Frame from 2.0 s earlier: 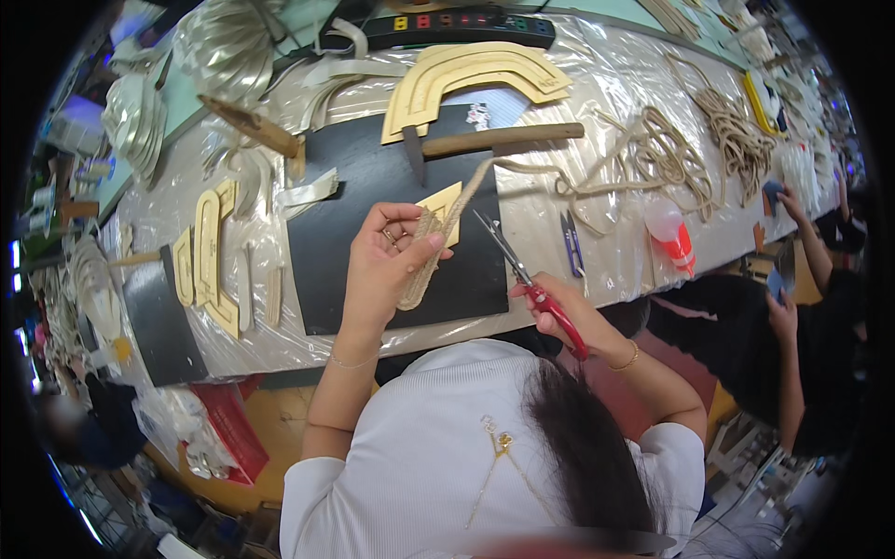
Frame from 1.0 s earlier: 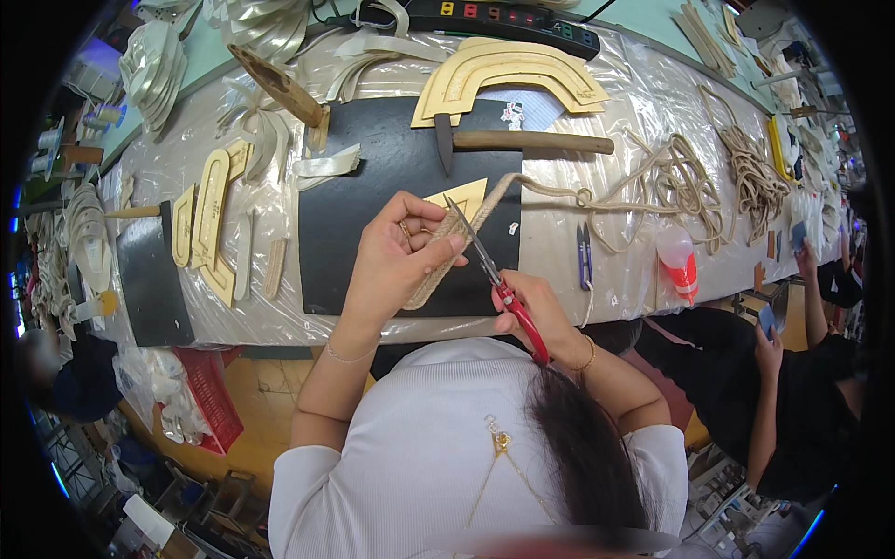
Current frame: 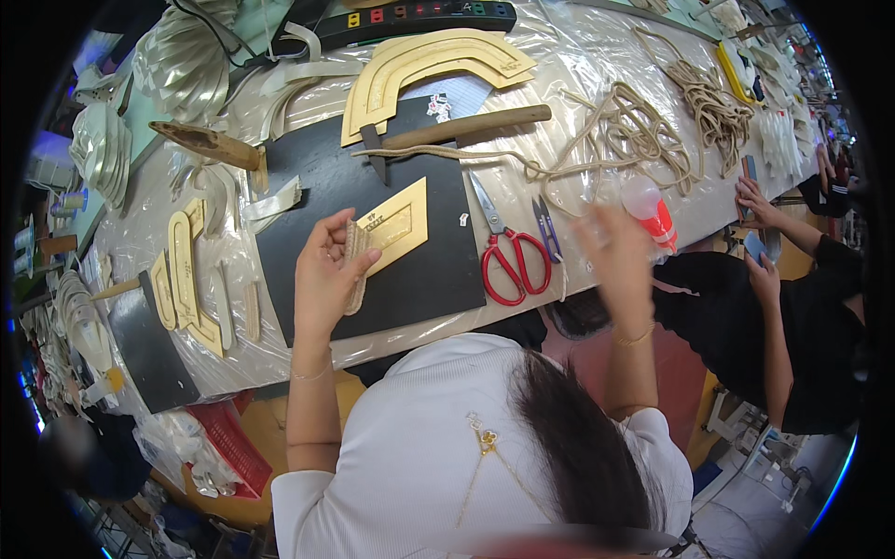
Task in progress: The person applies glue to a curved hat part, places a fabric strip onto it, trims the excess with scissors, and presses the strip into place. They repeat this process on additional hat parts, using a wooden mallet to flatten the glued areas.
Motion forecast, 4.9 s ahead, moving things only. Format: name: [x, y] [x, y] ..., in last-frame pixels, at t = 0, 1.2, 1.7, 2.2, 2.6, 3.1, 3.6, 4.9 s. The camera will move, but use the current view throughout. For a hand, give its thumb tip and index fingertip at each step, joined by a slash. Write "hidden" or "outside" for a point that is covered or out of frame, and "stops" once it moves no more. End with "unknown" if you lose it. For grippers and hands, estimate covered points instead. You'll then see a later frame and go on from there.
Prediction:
braided jute piece: [355, 266] [411, 306] [415, 309] [269, 308] [250, 298] [249, 313] stops
glue bottle with red label: [649, 212] [576, 172] [573, 174] [551, 137] [570, 143] [600, 152] [584, 142] [557, 176]
short yellow template: [392, 228] [392, 228] [392, 228] [392, 228] [392, 228] [379, 245] [150, 298] [159, 294]
long yellow template: [182, 268] [182, 268] [182, 268] [182, 268] [182, 268] [182, 268] [182, 268] [391, 248]
left hand: [377, 248]/[355, 213] [433, 274]/[417, 241] [435, 281]/[429, 243] [277, 289]/[268, 266] [258, 291]/[237, 285] [369, 284]/[338, 236] [172, 291]/[131, 300] [358, 299]/[330, 281]
right hand: [578, 233]/[596, 207] [708, 229]/[565, 78] [706, 253]/[580, 80] [639, 153]/[594, 70] [645, 155]/[608, 82] [659, 168]/[628, 106] [651, 150]/[612, 96] [594, 199]/[581, 130]

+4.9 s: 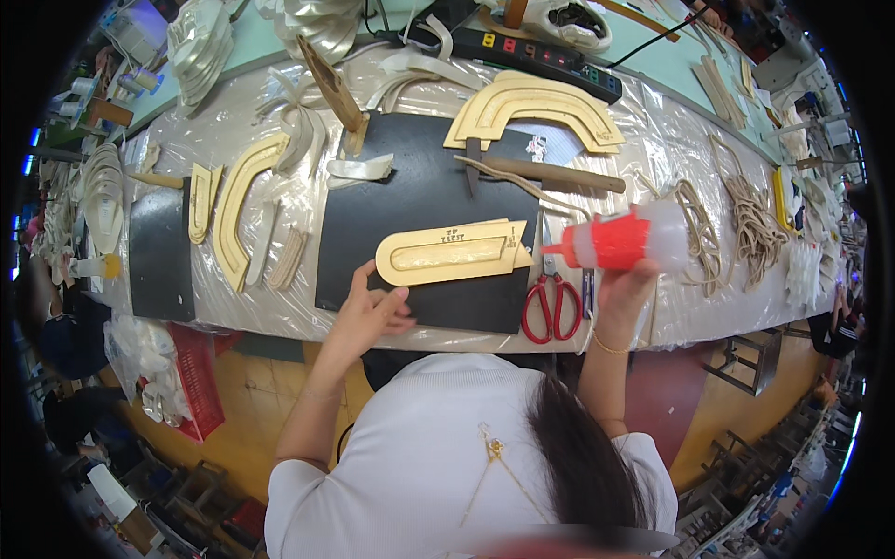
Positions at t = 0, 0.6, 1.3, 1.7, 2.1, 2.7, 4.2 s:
glue bottle with red label: [625, 240] [556, 241] [536, 197] [569, 225] [532, 237] [593, 210] [663, 295]
long yellow template: [450, 253] [446, 259] [424, 242] [417, 193] [424, 190] stops
long yellow template: [522, 257] [489, 259] [449, 262] [449, 262] [440, 256] [434, 271] [506, 299]
left hand: [402, 287]/[378, 262] [410, 302]/[398, 244] [399, 285]/[378, 231] [396, 263]/[368, 207] [410, 298]/[395, 251] [388, 308]/[375, 262] [485, 151]/[516, 142]
right hand: [647, 269]/[646, 211] [526, 268]/[567, 217] [583, 211]/[552, 166] [576, 243]/[598, 197] [500, 263]/[536, 214] [631, 217]/[607, 183] [545, 186]/[563, 155]

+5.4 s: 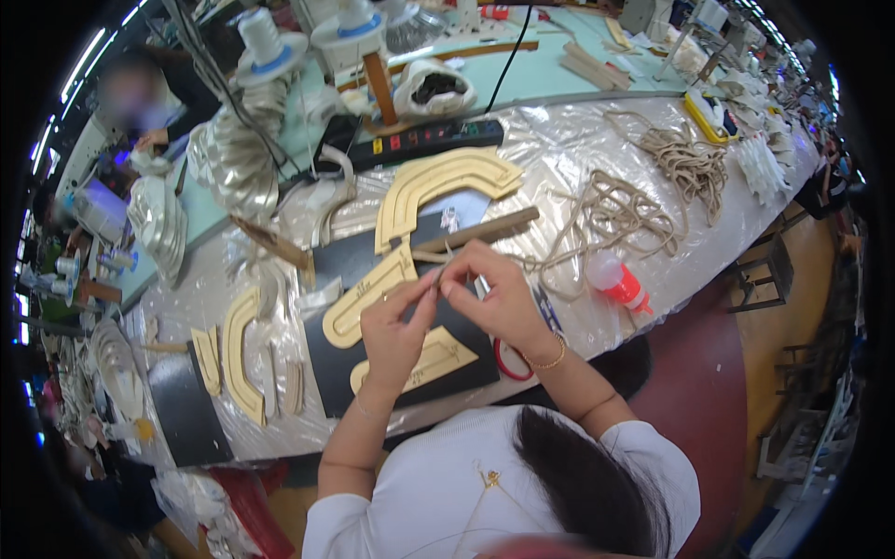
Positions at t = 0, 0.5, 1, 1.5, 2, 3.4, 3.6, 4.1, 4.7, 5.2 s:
grey fabric strip: [439, 275] [439, 260] [440, 275] [428, 293] [393, 313] [401, 307] [409, 306] [416, 305] [401, 307] [409, 316]
left hand: [431, 294]/[432, 272] [434, 299]/[435, 273] [428, 296]/[433, 286] [391, 306]/[395, 303] [331, 313]/[339, 313] [416, 318]/[381, 296] [421, 320]/[389, 295] [427, 321]/[410, 289] [404, 317]/[377, 280] [399, 333]/[351, 300]
right hand: [445, 288]/[447, 282] [444, 293]/[447, 287] [442, 308]/[450, 303] [492, 271]/[502, 276] [496, 258]/[476, 246] [429, 313]/[429, 305] [434, 312]/[437, 306] [425, 330]/[442, 309] [454, 287]/[467, 290] [429, 323]/[451, 286]

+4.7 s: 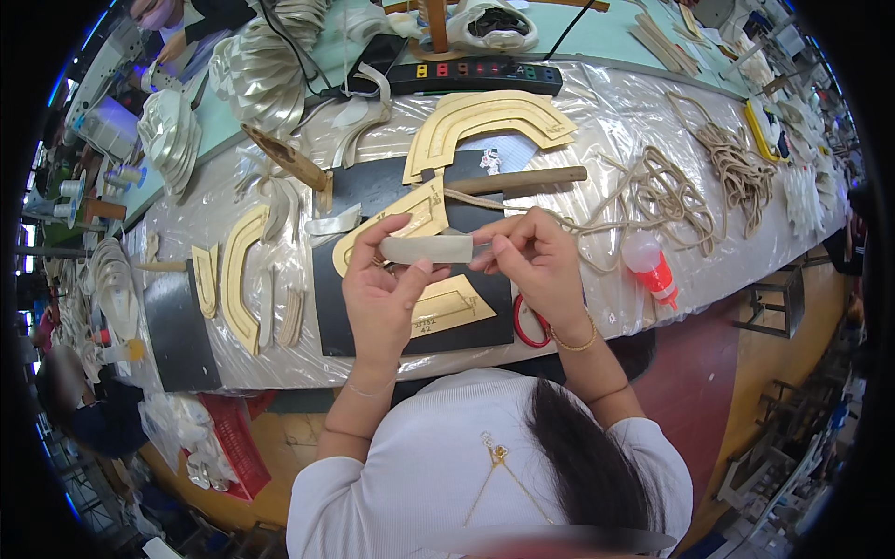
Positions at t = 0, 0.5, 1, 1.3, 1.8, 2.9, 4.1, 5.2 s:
grey fabric strip: [427, 249] [433, 260] [412, 249] [382, 243] [442, 266] [442, 281] [380, 228] [451, 284]
left hand: [429, 261]/[404, 214] [419, 278]/[371, 233] [371, 262]/[326, 216] [356, 255]/[313, 209] [438, 294]/[414, 225] [444, 278]/[446, 249] [303, 234]/[322, 215] [443, 296]/[437, 284]
right hand: [491, 237]/[504, 243] [456, 273]/[487, 234] [490, 253]/[499, 251] [540, 233]/[540, 233] [460, 277]/[465, 263] [451, 273]/[453, 261] [692, 260]/[687, 264] [663, 280]/[673, 255]

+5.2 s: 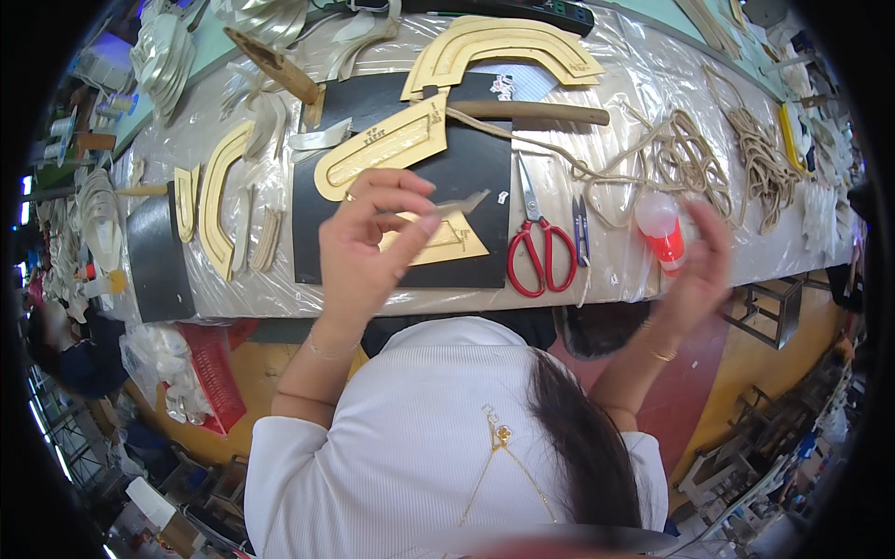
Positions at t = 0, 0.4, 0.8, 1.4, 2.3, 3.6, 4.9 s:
long yellow template: [380, 148] [380, 148] [400, 169] [394, 189] [400, 193] [398, 186] [338, 178]
grey fabric strip: [441, 210] [402, 256] [446, 200] [386, 200] [409, 197] [404, 185] [404, 185]
stack of grey fabric strips: [240, 229] [240, 229] [240, 229] [240, 229] [240, 229] [240, 229] [376, 147]
left hand: [429, 222]/[423, 207] [386, 260]/[364, 227] [372, 218]/[340, 172] [369, 229]/[337, 193] [367, 233]/[355, 206] [301, 190]/[295, 170] [352, 176]/[347, 143]
right hand: [679, 250]/[694, 226] [407, 251]/[407, 245] [427, 190]/[426, 185] [364, 193]/[380, 185] [435, 179]/[440, 160] [443, 223]/[432, 179] [365, 169]/[376, 166]

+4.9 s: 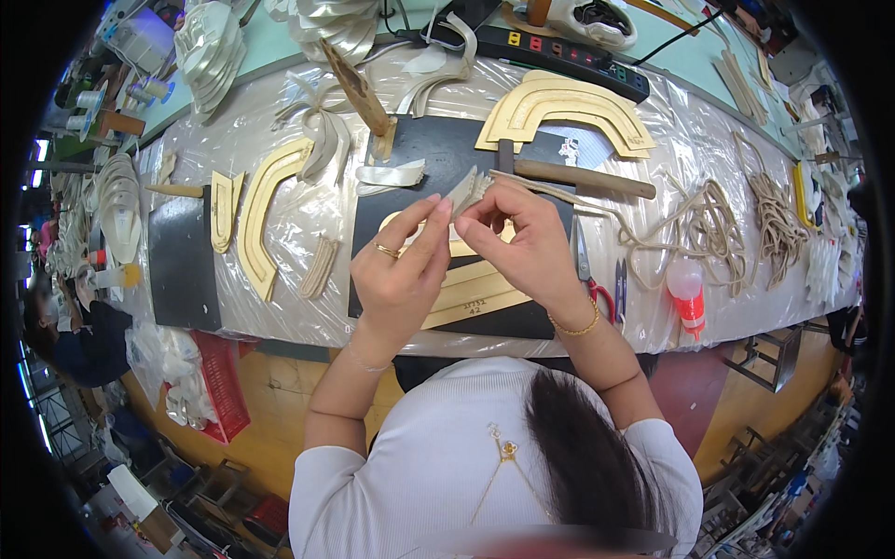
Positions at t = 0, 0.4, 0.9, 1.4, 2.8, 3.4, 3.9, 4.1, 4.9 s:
stack of grey fabric strips: [459, 198] [464, 215] [476, 212] [475, 224] [442, 238] [326, 205] [438, 217] [492, 262] [480, 295]
left hand: [439, 227]/[448, 199] [447, 247]/[453, 217] [446, 252]/[465, 219] [456, 257]/[461, 227] [406, 209]/[402, 205] [285, 179]/[295, 169] [442, 174]/[436, 170] [512, 222]/[502, 213] [476, 234]/[506, 244]
right hand: [460, 226]/[467, 223] [465, 237]/[470, 234] [474, 238]/[483, 238] [477, 243]/[484, 242] [488, 273]/[493, 273] [594, 293]/[595, 296] [652, 275]/[659, 262] [545, 239]/[557, 206] [529, 247]/[514, 228]

